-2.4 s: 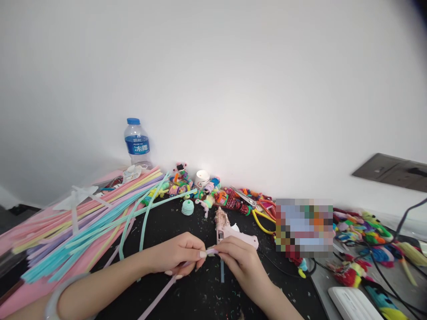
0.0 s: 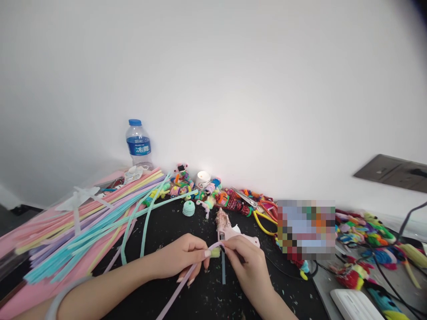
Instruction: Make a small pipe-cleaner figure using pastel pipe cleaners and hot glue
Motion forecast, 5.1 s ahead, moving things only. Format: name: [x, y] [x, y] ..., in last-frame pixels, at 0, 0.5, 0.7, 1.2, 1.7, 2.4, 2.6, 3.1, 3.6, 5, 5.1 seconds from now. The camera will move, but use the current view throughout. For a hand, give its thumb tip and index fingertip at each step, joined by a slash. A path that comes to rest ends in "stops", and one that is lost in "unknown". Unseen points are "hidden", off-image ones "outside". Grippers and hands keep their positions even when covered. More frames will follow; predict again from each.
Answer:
pale pink pipe cleaner with curled tip: [183, 282] [192, 284] [195, 286] [192, 277] [191, 272] [186, 273] [185, 274] stops
pink hot glue gun: [230, 233] [230, 233] [230, 233] [230, 233] [229, 235] [239, 237] stops
left hand: [214, 251]/[206, 269] [215, 259]/[205, 282] [215, 264]/[205, 289] [212, 244]/[206, 262] [208, 230]/[209, 244] [208, 233]/[205, 248] stops
right hand: [226, 246]/[219, 248] [227, 249]/[219, 248] [225, 252]/[217, 250] [231, 246]/[224, 236] [239, 246]/[233, 226] [231, 243]/[231, 244] [231, 243]/[231, 245] [231, 242]/[230, 242] [230, 242]/[228, 240] [230, 243]/[233, 247] [230, 242]/[232, 247]

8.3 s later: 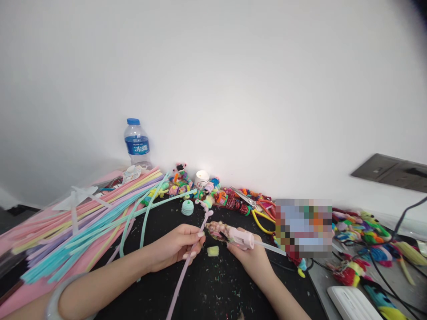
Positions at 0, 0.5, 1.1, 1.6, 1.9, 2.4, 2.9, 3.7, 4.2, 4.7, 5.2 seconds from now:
pale pink pipe cleaner with curled tip: [184, 270] [182, 270] [181, 270] [180, 270] [180, 270] [178, 270] [177, 270] [175, 285] [172, 287] [172, 288] [170, 290]
left hand: [206, 234]/[203, 245] [207, 235]/[204, 246] [206, 234]/[203, 246] [206, 235]/[203, 245] [206, 234]/[203, 245] [207, 234]/[202, 244] [206, 232]/[203, 241] [207, 269]/[197, 284] [206, 274]/[197, 290] stops
right hand: [227, 243]/[229, 244] [230, 238]/[231, 241] [228, 243]/[228, 243] [230, 239]/[230, 241] [229, 242]/[229, 242] [228, 242]/[231, 246] [236, 234]/[233, 230] [229, 245]/[218, 253] [225, 247]/[212, 256] [220, 252]/[214, 257] [214, 259]/[214, 260]

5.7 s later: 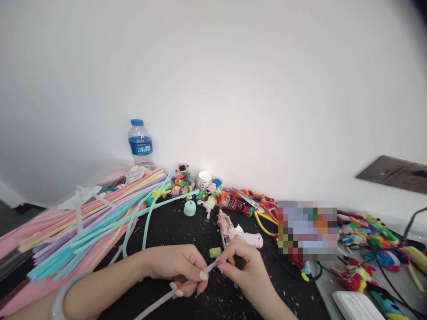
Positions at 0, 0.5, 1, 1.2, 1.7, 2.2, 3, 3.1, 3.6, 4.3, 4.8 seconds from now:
pale pink pipe cleaner with curled tip: [172, 293] [172, 282] [170, 282] [173, 284] [184, 286] [188, 289] [183, 283] [183, 284] [186, 288] [186, 289] [162, 285]
left hand: [209, 277]/[199, 293] [209, 266]/[205, 286] [209, 261]/[206, 282] [210, 262]/[206, 283] [212, 261]/[211, 282] [214, 265]/[211, 285] [211, 258]/[209, 277] [211, 259]/[209, 279] [214, 264]/[209, 286] [215, 268]/[209, 290] [208, 275]/[199, 301]
right hand: [215, 262]/[218, 263] [225, 253]/[218, 252] [226, 252]/[218, 251] [225, 251]/[219, 251] [226, 249]/[220, 251] [225, 252]/[219, 253] [227, 250]/[219, 247] [227, 251]/[219, 249] [225, 254]/[218, 253] [223, 256]/[216, 254] [219, 263]/[211, 267]

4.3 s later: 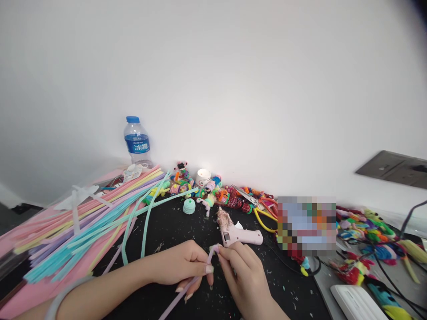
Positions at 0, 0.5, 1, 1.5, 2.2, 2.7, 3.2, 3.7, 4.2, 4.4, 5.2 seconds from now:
pale pink pipe cleaner with curled tip: [186, 288] [161, 285] [160, 289] [162, 292] [188, 294] [192, 277] [196, 266] [195, 267] [189, 262] [187, 264] [183, 269]
pink hot glue gun: [233, 233] [233, 233] [233, 233] [233, 233] [233, 233] [232, 234] [232, 234] [233, 234] [233, 232] [243, 227] [242, 229]
left hand: [215, 266]/[210, 288] [208, 273]/[200, 300] [208, 280]/[199, 307] [208, 285]/[199, 312] [212, 285]/[202, 296] [212, 241]/[204, 259] [205, 224]/[205, 239] [207, 226]/[207, 236] [204, 224]/[205, 237] [205, 226]/[205, 239] [209, 231]/[205, 249]
right hand: [223, 254]/[216, 252] [219, 261]/[211, 266] [211, 271]/[208, 272] [207, 274]/[210, 277] [221, 253]/[221, 255] [245, 227]/[246, 239] [253, 223]/[254, 236] [250, 236]/[239, 221] [243, 240]/[235, 225] [240, 233]/[237, 230] [235, 236]/[232, 238]

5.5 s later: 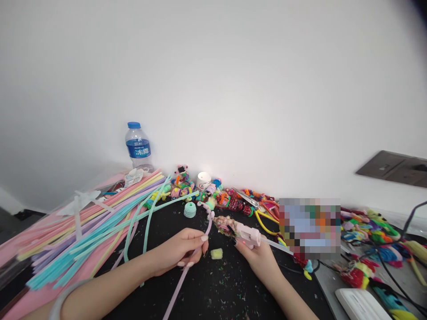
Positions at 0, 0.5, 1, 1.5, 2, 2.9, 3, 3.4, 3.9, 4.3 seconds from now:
right hand: [236, 239]/[233, 240] [236, 240]/[231, 237] [234, 241]/[230, 239] [234, 244]/[232, 242] [234, 242]/[229, 238] [235, 239]/[229, 232] [235, 240]/[229, 235] [234, 240]/[228, 230] stops

